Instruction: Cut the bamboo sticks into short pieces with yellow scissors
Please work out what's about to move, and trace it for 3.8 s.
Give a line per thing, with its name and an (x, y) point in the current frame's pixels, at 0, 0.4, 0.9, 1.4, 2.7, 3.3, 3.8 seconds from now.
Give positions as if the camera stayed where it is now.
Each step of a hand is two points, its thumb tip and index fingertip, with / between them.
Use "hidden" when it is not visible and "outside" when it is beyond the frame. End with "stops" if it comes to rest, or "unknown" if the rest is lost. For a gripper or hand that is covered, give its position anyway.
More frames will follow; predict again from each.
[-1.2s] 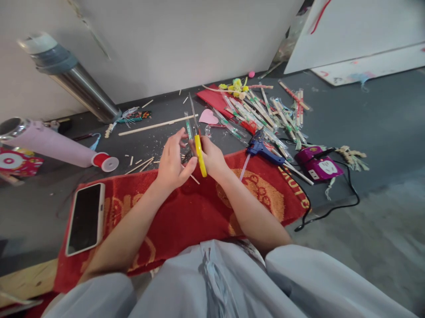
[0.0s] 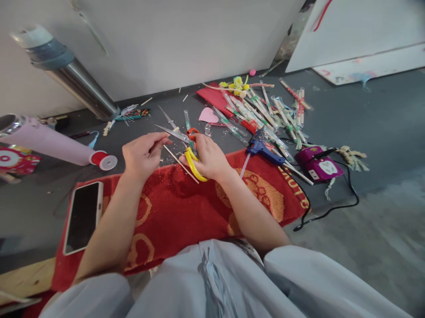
long bamboo stick: (154, 143) (154, 143) (153, 142) (153, 143) (144, 141) (143, 141) (152, 139)
left hand: (166, 139)/(170, 138) (169, 139)/(170, 137) (167, 138)/(170, 137) (168, 138)/(169, 137) (211, 171)/(187, 135) (210, 169)/(189, 139) (180, 148)/(177, 136)
right hand: (177, 156)/(188, 143) (176, 157)/(187, 145) (175, 154)/(189, 148) (175, 153)/(188, 149) (181, 153)/(181, 156) (179, 151)/(183, 158) (182, 146)/(191, 150)

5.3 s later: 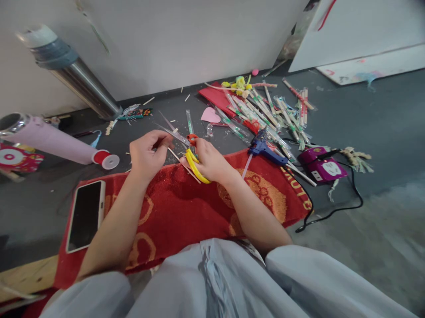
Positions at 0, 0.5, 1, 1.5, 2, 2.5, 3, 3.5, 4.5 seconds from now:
yellow-handled scissors: (187, 146) (187, 145) (193, 140) (193, 139) (190, 141) (191, 140) (191, 140) (188, 144) (188, 145)
long bamboo stick: (155, 144) (154, 144) (148, 140) (144, 138) (143, 140) (142, 137) (148, 142) (150, 149) (155, 142)
left hand: (170, 137)/(172, 142) (168, 139)/(172, 143) (184, 147)/(180, 147) (211, 172)/(196, 138) (212, 172)/(192, 140) (213, 170)/(191, 135) (176, 145)/(180, 135) (169, 138)/(173, 140) (171, 135)/(170, 135)
right hand: (177, 160)/(189, 150) (176, 156)/(190, 150) (184, 147)/(192, 157) (184, 150)/(183, 154) (181, 152)/(184, 157) (183, 148)/(182, 155) (183, 146)/(194, 154) (176, 155)/(188, 146) (177, 156)/(187, 141)

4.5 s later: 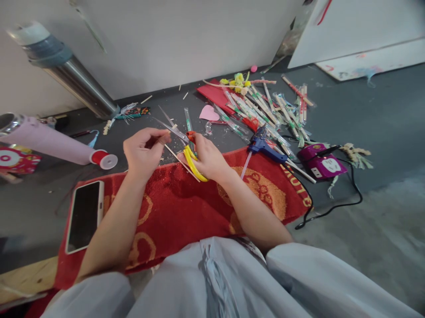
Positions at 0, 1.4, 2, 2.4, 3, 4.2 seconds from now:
long bamboo stick: (153, 141) (140, 134) (139, 134) (140, 131) (143, 142) (150, 147)
left hand: (169, 133)/(168, 134) (213, 170)/(193, 138) (213, 169)/(192, 137) (213, 168)/(194, 138) (171, 138)/(174, 133) (167, 134)/(169, 145)
right hand: (175, 155)/(186, 140) (180, 149)/(184, 154) (180, 147)/(183, 154) (181, 149)/(182, 152) (177, 148)/(188, 154) (174, 156)/(186, 146)

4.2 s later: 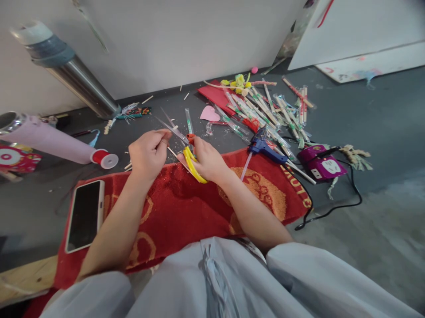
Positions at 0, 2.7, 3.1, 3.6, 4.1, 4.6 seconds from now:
yellow-handled scissors: (187, 143) (193, 136) (188, 141) stops
long bamboo stick: (151, 147) (145, 130) (140, 141) (144, 149) (149, 149) (150, 148)
left hand: (169, 134)/(170, 145) (209, 163)/(193, 133) (170, 137)/(176, 129) (169, 137)/(170, 136) (167, 135)/(171, 135) (165, 136)/(172, 137)
right hand: (175, 155)/(187, 146) (184, 140)/(185, 153) (178, 147)/(187, 158) (175, 152)/(189, 155) (175, 154)/(190, 153) (175, 155)/(190, 150)

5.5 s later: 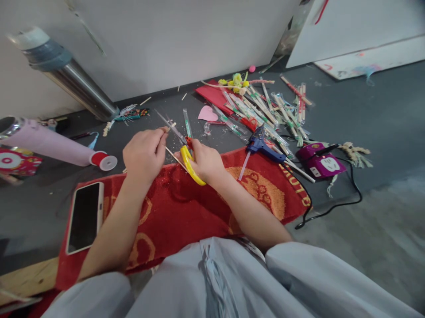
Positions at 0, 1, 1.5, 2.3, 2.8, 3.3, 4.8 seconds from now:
long bamboo stick: (149, 148) (141, 140) (139, 138) (139, 145) (138, 146) (140, 146) (130, 151)
left hand: (167, 138)/(169, 134) (211, 171)/(191, 141) (181, 148)/(176, 131) (162, 134)/(166, 132) (161, 133)/(165, 132) (162, 135)/(168, 134) (157, 135)/(161, 136)
right hand: (173, 152)/(188, 150) (178, 151)/(182, 155) (180, 143)/(184, 160) (171, 152)/(183, 163) (170, 153)/(183, 161) (171, 154)/(185, 156) (173, 153)/(186, 169)

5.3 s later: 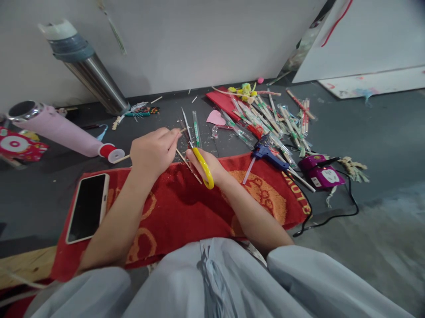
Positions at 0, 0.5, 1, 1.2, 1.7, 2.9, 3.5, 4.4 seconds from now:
long bamboo stick: (149, 146) (147, 146) (147, 144) (147, 146) (150, 145) (157, 145) (161, 145) (161, 146)
left hand: (178, 135)/(179, 136) (177, 135)/(177, 137) (175, 135)/(177, 134) (175, 134)/(177, 135) (176, 134)/(177, 135) (177, 137)/(181, 138) (178, 138)/(180, 145) (180, 139)/(181, 139)
right hand: (185, 149)/(189, 164) (183, 152)/(194, 167) (184, 151)/(194, 167) (186, 149)/(193, 166) (183, 151)/(192, 163) (182, 154)/(194, 156) (183, 154)/(196, 149) (185, 154)/(196, 157)

